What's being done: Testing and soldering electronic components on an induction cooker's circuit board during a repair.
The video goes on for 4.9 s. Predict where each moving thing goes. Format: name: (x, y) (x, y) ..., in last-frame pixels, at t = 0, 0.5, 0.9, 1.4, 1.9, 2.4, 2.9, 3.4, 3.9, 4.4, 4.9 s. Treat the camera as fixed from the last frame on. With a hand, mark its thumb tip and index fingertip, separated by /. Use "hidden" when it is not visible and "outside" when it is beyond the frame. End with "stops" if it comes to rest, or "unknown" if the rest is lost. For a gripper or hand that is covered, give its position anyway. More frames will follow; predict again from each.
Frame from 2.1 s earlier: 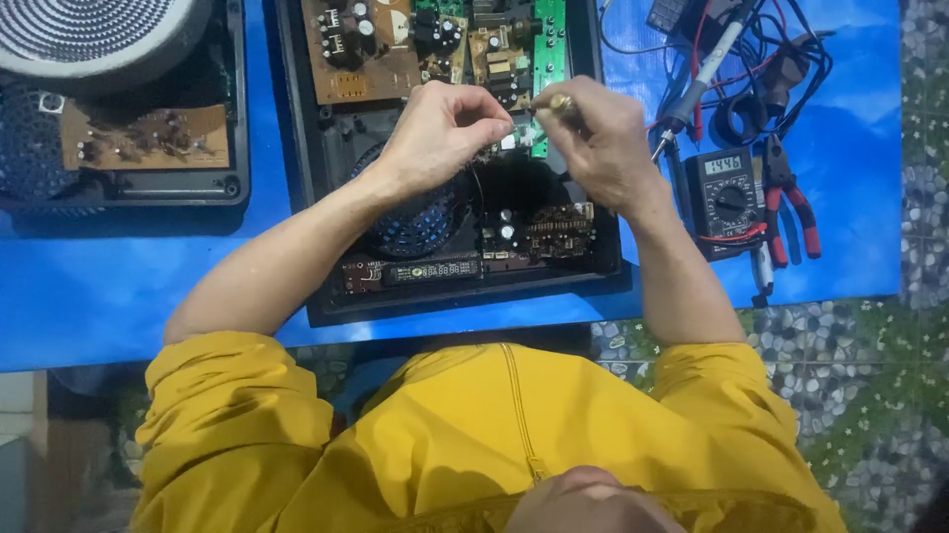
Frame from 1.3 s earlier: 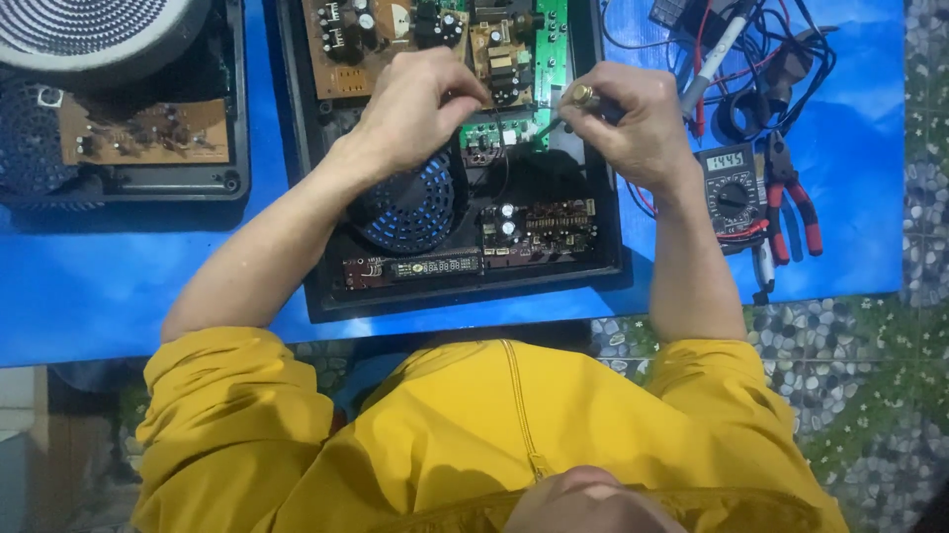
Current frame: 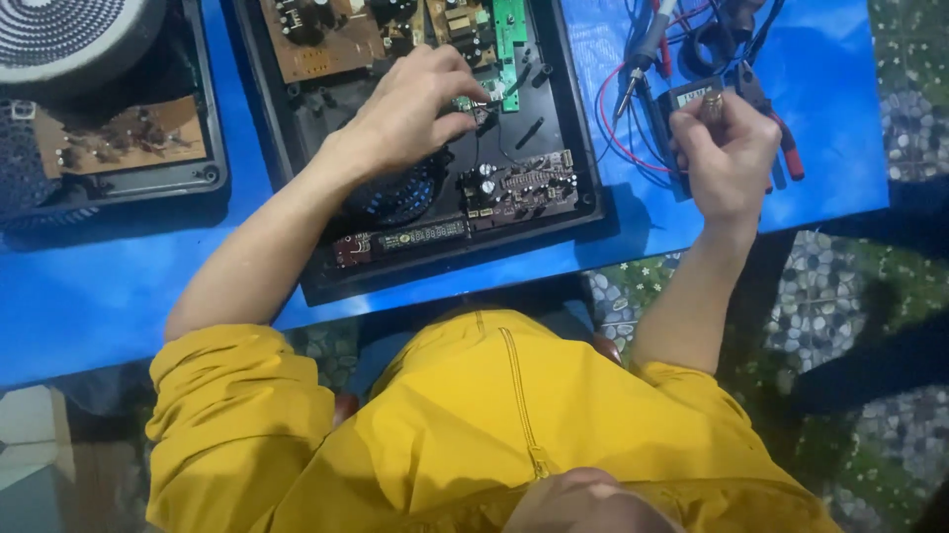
small brass-tipped hand tool: (713, 107) (711, 140) (639, 46) (585, 18) outside (543, 31) (558, 21) (534, 31) (533, 40) (525, 53) (556, 64)
thin black wire: (498, 139) (501, 128) hidden hidden hidden hidden (492, 98) hidden hidden hidden (492, 76)
left hand: (476, 124)/(484, 97) (479, 135)/(503, 97) (479, 155)/(492, 139) (507, 190)/(527, 157) (503, 201)/(521, 160) (511, 183)/(516, 153) (473, 81)/(474, 82) (518, 45)/(514, 37) (485, 55)/(479, 34) (497, 67)/(490, 48) (475, 37)/(467, 31)
right hand: (685, 115)/(676, 128) (693, 146)/(699, 163) (624, 55)/(622, 64) (574, 27)/(581, 34) (552, 4)/(556, 7) (551, 37)/(557, 41) (557, 33)/(557, 35) (520, 35)/(526, 39) (506, 48)/(491, 13) (505, 59)/(508, 55) (555, 86)/(560, 79)

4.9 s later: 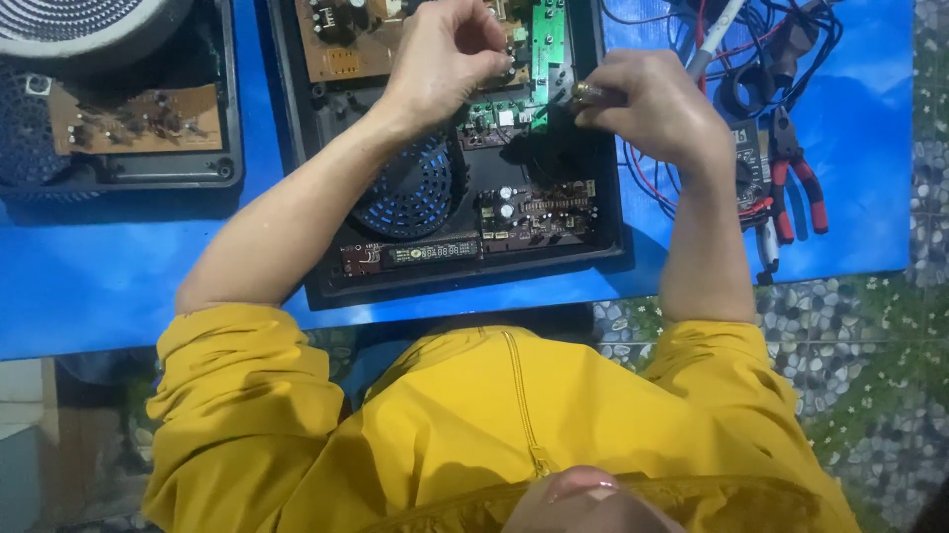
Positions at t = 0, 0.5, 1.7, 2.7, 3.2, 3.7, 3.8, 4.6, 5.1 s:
small brass-tipped hand tool: (586, 93) (568, 74) (564, 91) (567, 110) (592, 71) (557, 83) (552, 88) (564, 69) (554, 78)
thin black wire: (519, 101) (503, 92) (510, 64) (482, 93) (489, 76) (489, 64) (499, 61) stops
left hand: (506, 59)/(498, 53) (481, 34)/(478, 30) (456, 29)/(462, 34) (438, 54)/(438, 52) (442, 18)/(441, 18) (448, 6)/(448, 6) (448, 8)/(450, 5) outside (456, 1)/(456, 3)
right hand: (582, 115)/(588, 109) (583, 88)/(576, 72) (575, 108)/(571, 65) (572, 123)/(588, 112) (570, 87)/(585, 88) (560, 101)/(560, 86) (565, 104)/(565, 98) (554, 91)/(564, 84) (562, 95)/(565, 89)

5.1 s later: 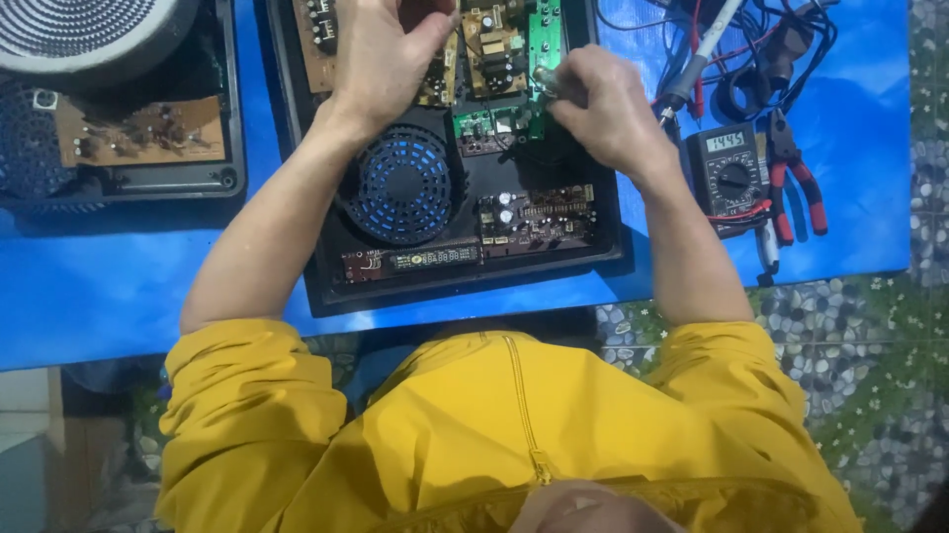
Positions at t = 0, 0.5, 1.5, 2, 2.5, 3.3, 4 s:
small brass-tipped hand tool: (550, 83) (551, 83) (570, 71) (561, 84) (554, 88) (576, 88) (563, 104)
thin black wire: (498, 62) (530, 108) (525, 162) (525, 164) (531, 185) (522, 165) (525, 163)
left hand: (452, 10)/(451, 12) (509, 94)/(519, 97) (515, 136)/(526, 137) (511, 155)/(524, 149) (507, 191)/(513, 185) (492, 166)/(501, 162) (480, 162)/(494, 162)

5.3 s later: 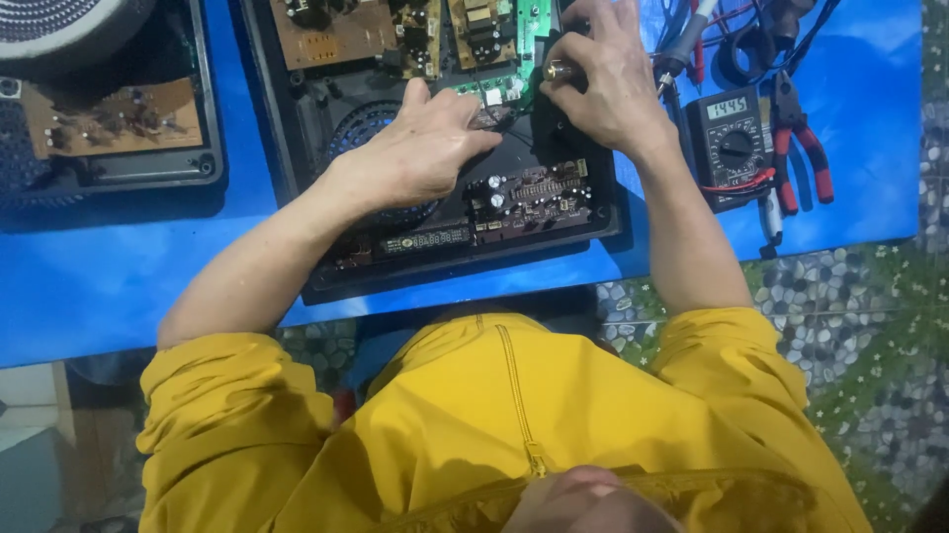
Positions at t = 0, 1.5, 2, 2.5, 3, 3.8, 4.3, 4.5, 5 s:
small brass-tipped hand tool: (559, 71) hidden (505, 156) (511, 156) (513, 161) (514, 161) (513, 159) (514, 155) (517, 150)
thin black wire: (517, 138) (511, 138) (504, 138) (496, 138) (495, 134) (493, 132) (496, 138) (497, 138) hidden
left hand: (442, 143)/(499, 130) (472, 170)/(488, 158) (475, 167)/(482, 160) (477, 148)/(482, 149) (479, 171)/(475, 168) (470, 161)/(467, 160) (476, 175)/(479, 166) (479, 180)/(479, 176) (497, 221)/(480, 177)
right hand: (544, 77)/(563, 68) (612, 32)/(619, 63) (511, 160)/(510, 157) (516, 162)/(514, 162) (511, 169)/(506, 162) (509, 169)/(504, 160) (521, 163)/(514, 159) (517, 162)/(512, 158) (527, 158)/(514, 149)

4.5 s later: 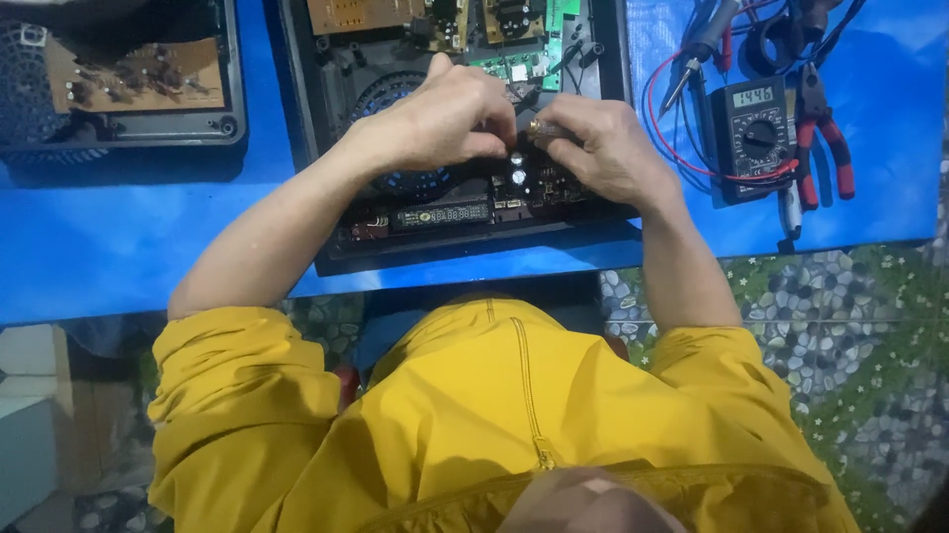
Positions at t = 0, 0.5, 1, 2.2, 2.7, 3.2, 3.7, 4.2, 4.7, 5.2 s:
small brass-tipped hand tool: (543, 130) (547, 125) (564, 111) (544, 102) (552, 136) (547, 192) (592, 151) (551, 148) (539, 163) (536, 162)
thin black wire: (526, 113) hidden hidden hidden (531, 104) (568, 100) (572, 91) (583, 84) (579, 92) (573, 97)
dark brown circuit board with silver capacitors: (544, 181) (544, 181) (544, 181) (541, 150) (539, 147) (550, 149) (558, 144) stops
left hand: (506, 155)/(506, 150) (522, 196)/(507, 152) (514, 160)/(508, 116) (490, 123)/(484, 125) (502, 118)/(507, 115) (504, 110)/(550, 85) (478, 105)/(551, 71) (569, 71)/(581, 54) (576, 58)/(564, 58) (588, 42)/(594, 44)
right hand: (546, 138)/(541, 134) (557, 133)/(544, 124) (568, 119)/(560, 118) (552, 100)/(553, 102) (557, 131)/(558, 125) (570, 173)/(551, 176) (600, 145)/(593, 139) (576, 141)/(563, 136) (561, 148)/(551, 145) (560, 151)/(551, 149)

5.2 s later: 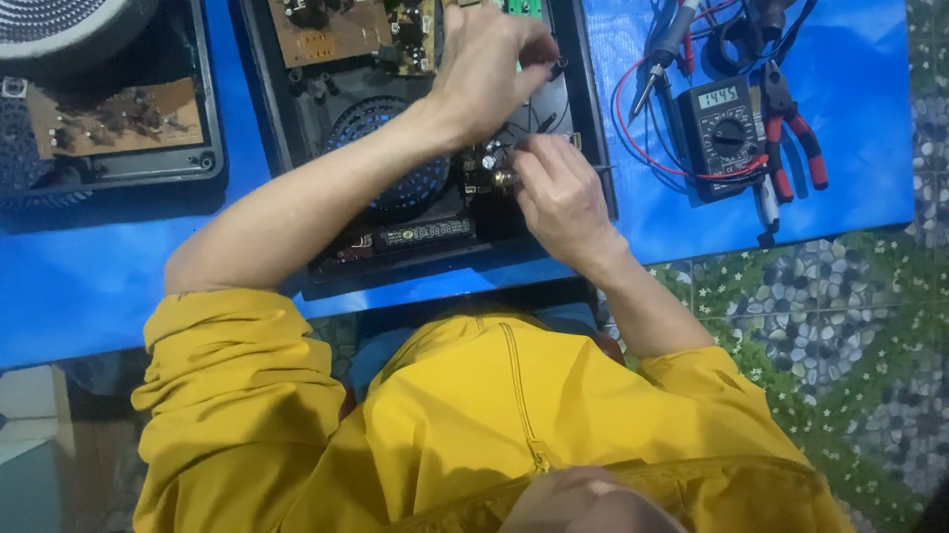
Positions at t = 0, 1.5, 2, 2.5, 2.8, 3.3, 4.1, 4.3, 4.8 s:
small brass-tipped hand tool: (506, 178) (548, 187) (594, 161) (600, 159) (601, 155) (601, 154) (593, 153) stops
left hand: (547, 60)/(552, 61) (545, 106)/(545, 91) (547, 111)/(552, 95) (576, 162)/(578, 145) (580, 155)/(576, 152) (580, 152)/(581, 145) (569, 154)/(563, 154) stops
right hand: (528, 166)/(519, 164) (569, 179)/(549, 184) (599, 152)/(597, 157) (595, 158)/(596, 157) (597, 159)/(595, 156) (593, 157)/(592, 155) (583, 152)/(585, 152) (584, 154)/(583, 156) (574, 153)/(578, 155)

